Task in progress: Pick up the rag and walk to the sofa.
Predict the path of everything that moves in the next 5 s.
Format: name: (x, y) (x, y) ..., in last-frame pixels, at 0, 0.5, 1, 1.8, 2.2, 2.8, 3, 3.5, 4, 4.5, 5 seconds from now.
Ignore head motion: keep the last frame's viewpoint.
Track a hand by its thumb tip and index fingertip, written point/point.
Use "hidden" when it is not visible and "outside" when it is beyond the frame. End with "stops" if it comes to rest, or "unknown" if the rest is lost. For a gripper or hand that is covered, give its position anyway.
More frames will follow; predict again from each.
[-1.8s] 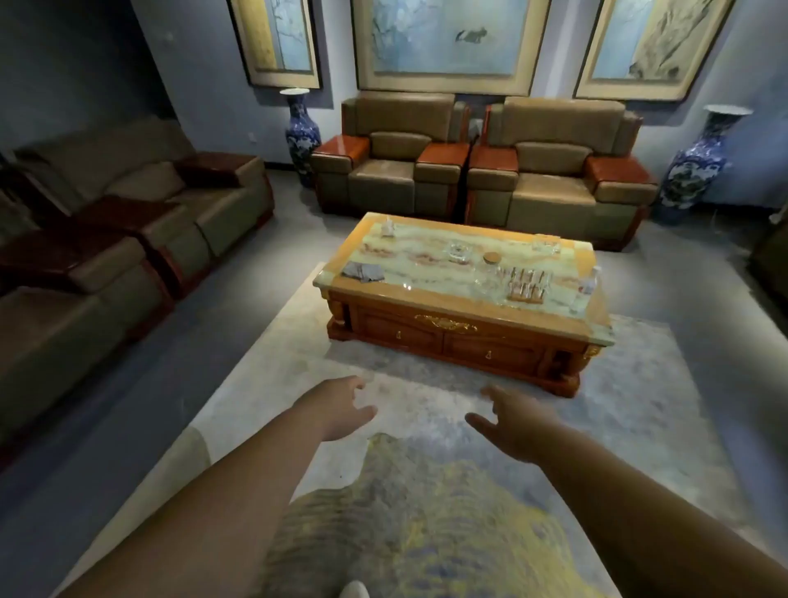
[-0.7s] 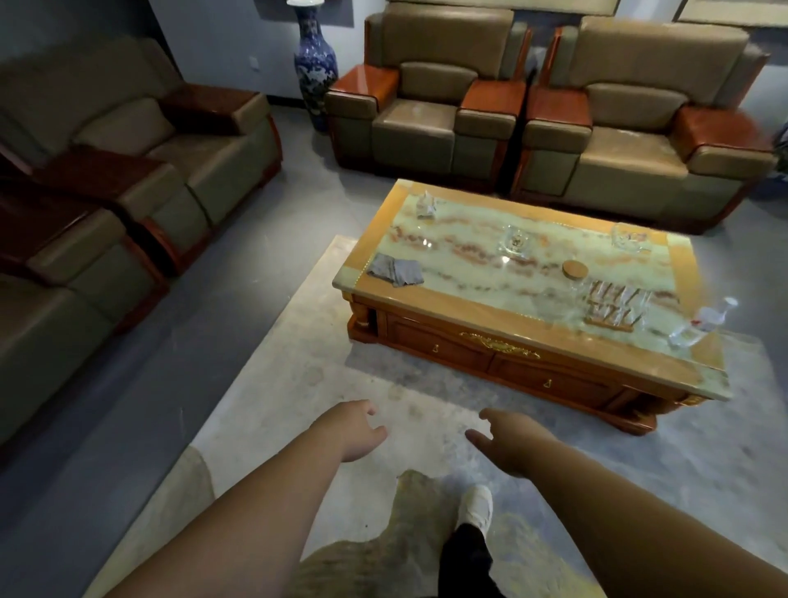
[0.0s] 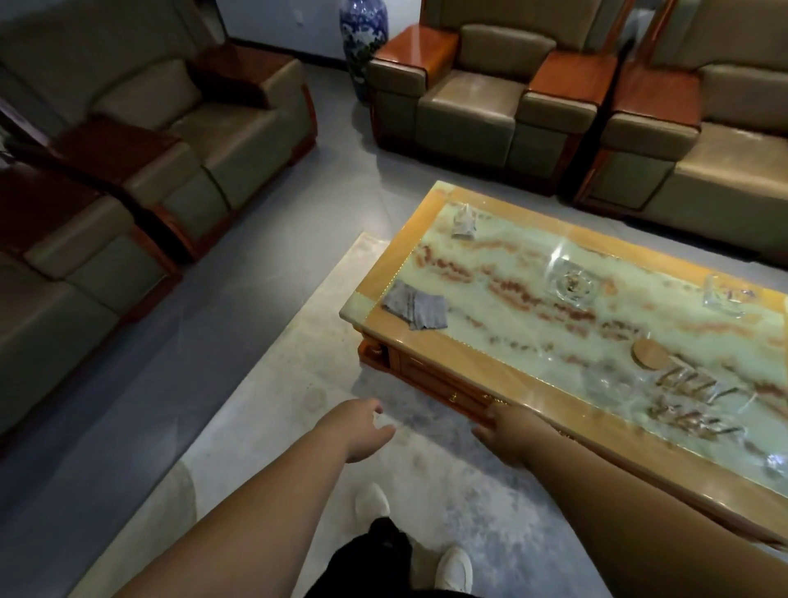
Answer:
gray rag: (428, 311) (428, 311) (428, 311) (420, 309) (425, 303) (420, 250) (400, 247) (320, 309) (152, 431) outside outside
left hand: (396, 425)/(381, 408) (365, 328)/(356, 323) (377, 312)/(371, 307) (399, 318)/(396, 310) (395, 308)/(392, 304) (383, 263)/(379, 262) (364, 267)/(358, 268) (274, 347)/(265, 351) (56, 526)/(49, 532) outside outside
right hand: (471, 428)/(488, 418) (423, 330)/(439, 332) (411, 314)/(422, 315) (428, 314)/(426, 304) (432, 302)/(432, 301) (412, 251)/(422, 255) (396, 244)/(406, 249) (326, 318)/(316, 310) (145, 433)/(156, 420) outside outside

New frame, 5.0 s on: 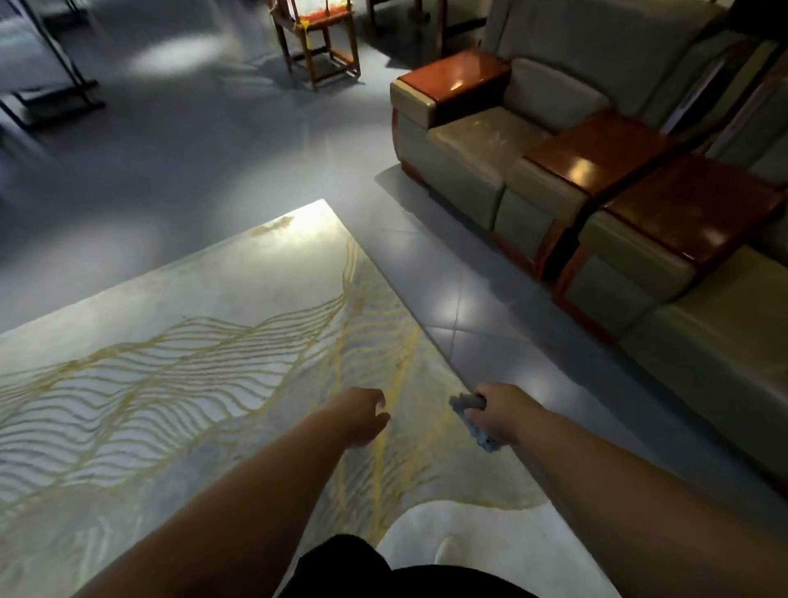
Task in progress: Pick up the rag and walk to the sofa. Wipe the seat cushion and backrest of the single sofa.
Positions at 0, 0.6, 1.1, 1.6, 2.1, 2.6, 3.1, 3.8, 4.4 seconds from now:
gray rag: (472, 418) (408, 279) (383, 213) (427, 137) (433, 112) (418, 83) (432, 87) (465, 93) (466, 102)
left hand: (389, 412)/(380, 403) (352, 285)/(348, 285) (341, 224)/(337, 226) (388, 152)/(383, 156) (395, 127)/(391, 132) (384, 99)/(383, 104) (398, 92)/(397, 97) (437, 84)/(436, 90) (447, 91)/(449, 93)
right hand: (465, 408)/(478, 414) (409, 279)/(419, 280) (387, 215)/(395, 215) (427, 141)/(435, 146) (433, 116)/(440, 121) (421, 86)/(425, 89) (436, 89)/(440, 93) (474, 89)/(471, 100) (468, 100)/(469, 109)

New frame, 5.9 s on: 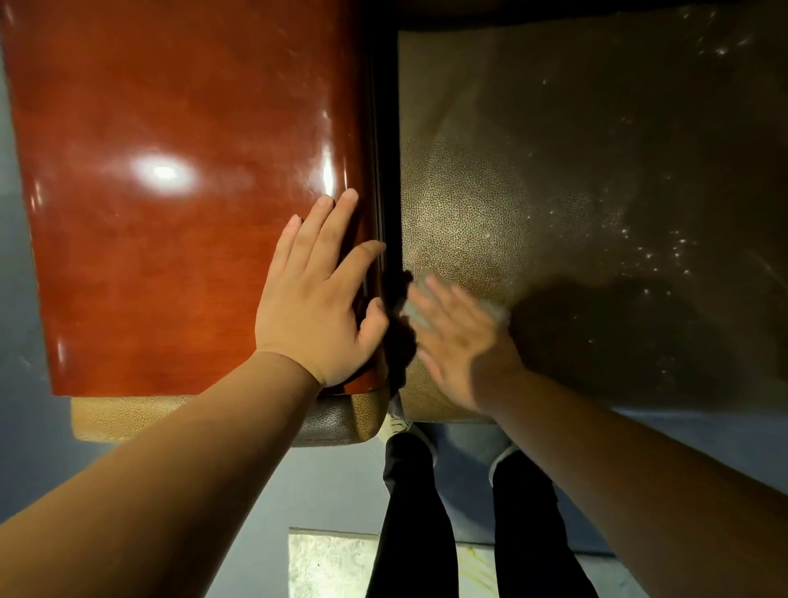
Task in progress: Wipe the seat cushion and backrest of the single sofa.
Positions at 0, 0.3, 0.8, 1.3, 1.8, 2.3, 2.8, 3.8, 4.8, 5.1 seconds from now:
gray rag: (458, 316) (459, 299) (445, 364) (455, 343) (451, 309) (453, 291) (463, 286) (537, 316) (696, 349) (568, 363)
left hand: (375, 297)/(373, 243) (374, 298)/(372, 243) (372, 298)/(375, 243) (371, 296)/(375, 243) (371, 296)/(366, 226) (372, 297)/(371, 230) (372, 299)/(374, 233) (394, 306)/(385, 258) (478, 329)/(462, 279) (478, 330)/(461, 279)
right hand: (422, 337)/(404, 299) (423, 315)/(414, 279) (439, 408)/(412, 362) (434, 399)/(416, 346) (418, 353)/(410, 298) (412, 329)/(411, 280) (419, 323)/(428, 265) (480, 353)/(512, 294) (649, 364)/(696, 327) (550, 394)/(564, 343)

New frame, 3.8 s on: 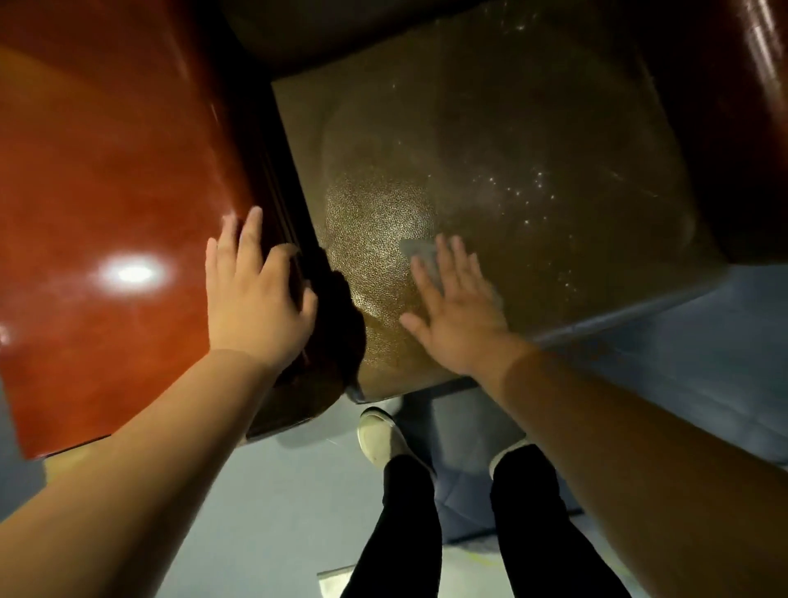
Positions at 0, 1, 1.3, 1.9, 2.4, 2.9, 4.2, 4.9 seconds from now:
gray rag: (441, 268) (582, 256) (487, 303) (542, 276) (538, 257) (559, 223) (570, 129) (500, 116)
left hand: (305, 286)/(290, 251) (404, 298)/(376, 259) (404, 299)/(375, 259) (422, 266)/(383, 236) (442, 247)/(398, 217) (441, 249)/(397, 219) (444, 243)/(398, 215) (370, 213)/(338, 181)
right hand: (402, 313)/(417, 257) (550, 282)/(578, 239) (482, 336)/(477, 287) (531, 309)/(530, 258) (527, 297)/(522, 245) (531, 260)/(542, 209) (549, 153)/(556, 122) (472, 144)/(489, 108)

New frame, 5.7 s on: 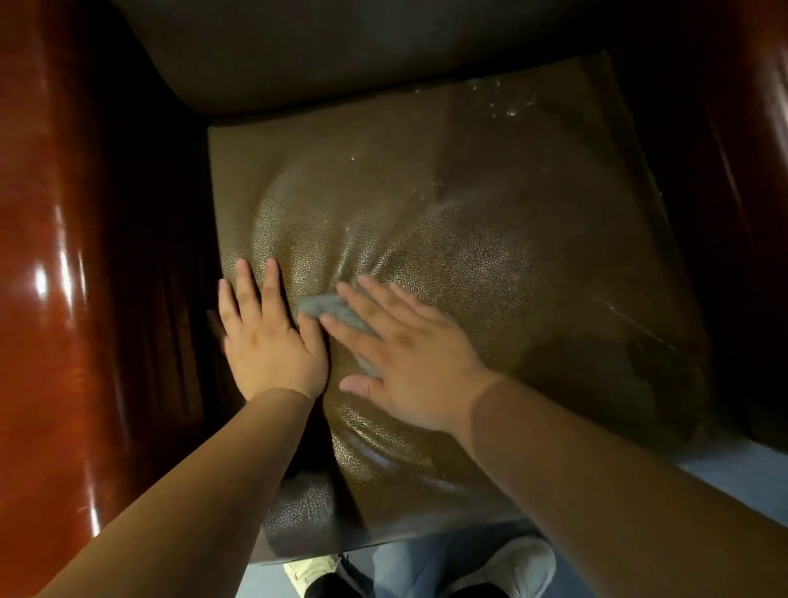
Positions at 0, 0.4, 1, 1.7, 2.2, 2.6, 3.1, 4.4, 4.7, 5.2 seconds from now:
gray rag: (348, 321) (431, 227) (364, 251) (541, 238) (638, 232) (620, 189) (592, 106) (577, 102) (563, 75) (567, 83)
left hand: (300, 313)/(266, 265) (303, 311)/(266, 265) (299, 307)/(265, 263) (465, 236)/(438, 184) (461, 241)/(436, 190) (455, 247)/(430, 196) (454, 249)/(429, 199) (439, 202)/(413, 165) stops
right hand: (345, 376)/(338, 308) (396, 273)/(423, 218) (348, 302)/(353, 239) (525, 276)/(541, 201) (606, 251)/(635, 211) (584, 213)/(616, 178) (543, 125)/(599, 98) (549, 108)/(606, 76) (546, 72)/(585, 50) (539, 84)/(564, 54)

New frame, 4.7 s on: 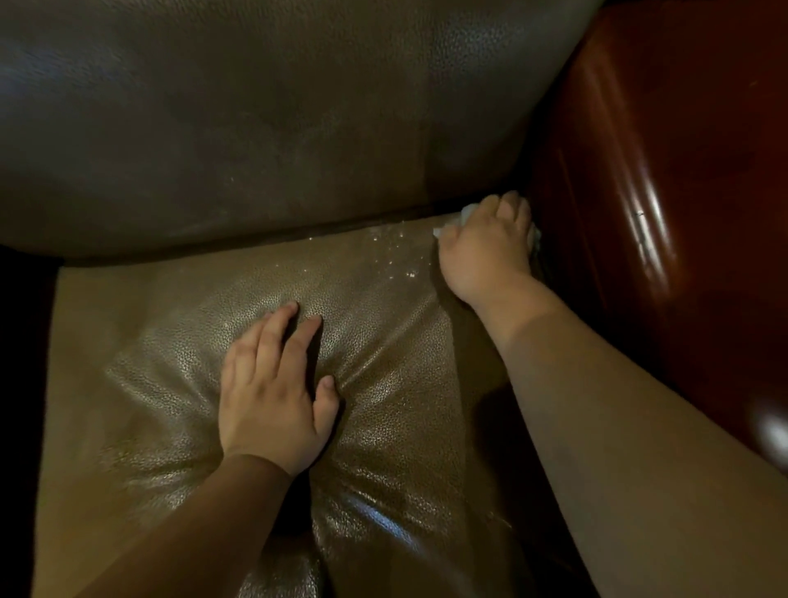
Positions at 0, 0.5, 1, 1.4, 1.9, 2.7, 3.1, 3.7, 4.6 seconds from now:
gray rag: (478, 222) (479, 237) (415, 274) (433, 253) (415, 248) (388, 262) (336, 279) (328, 309) (194, 318)
left hand: (326, 374)/(305, 320) (326, 374)/(307, 319) (326, 373)/(306, 319) (328, 373)/(308, 318) (328, 372)/(309, 317) (328, 373)/(309, 318) (327, 373)/(301, 322) (223, 374)/(212, 324) (134, 431)/(75, 391)
right hand: (458, 221)/(501, 196) (446, 239)/(478, 203) (396, 288)/(406, 227) (406, 258)/(435, 214) (386, 250)/(417, 214) (386, 266)/(389, 220) (333, 299)/(329, 246) (331, 331)/(328, 270) (178, 361)/(190, 299)

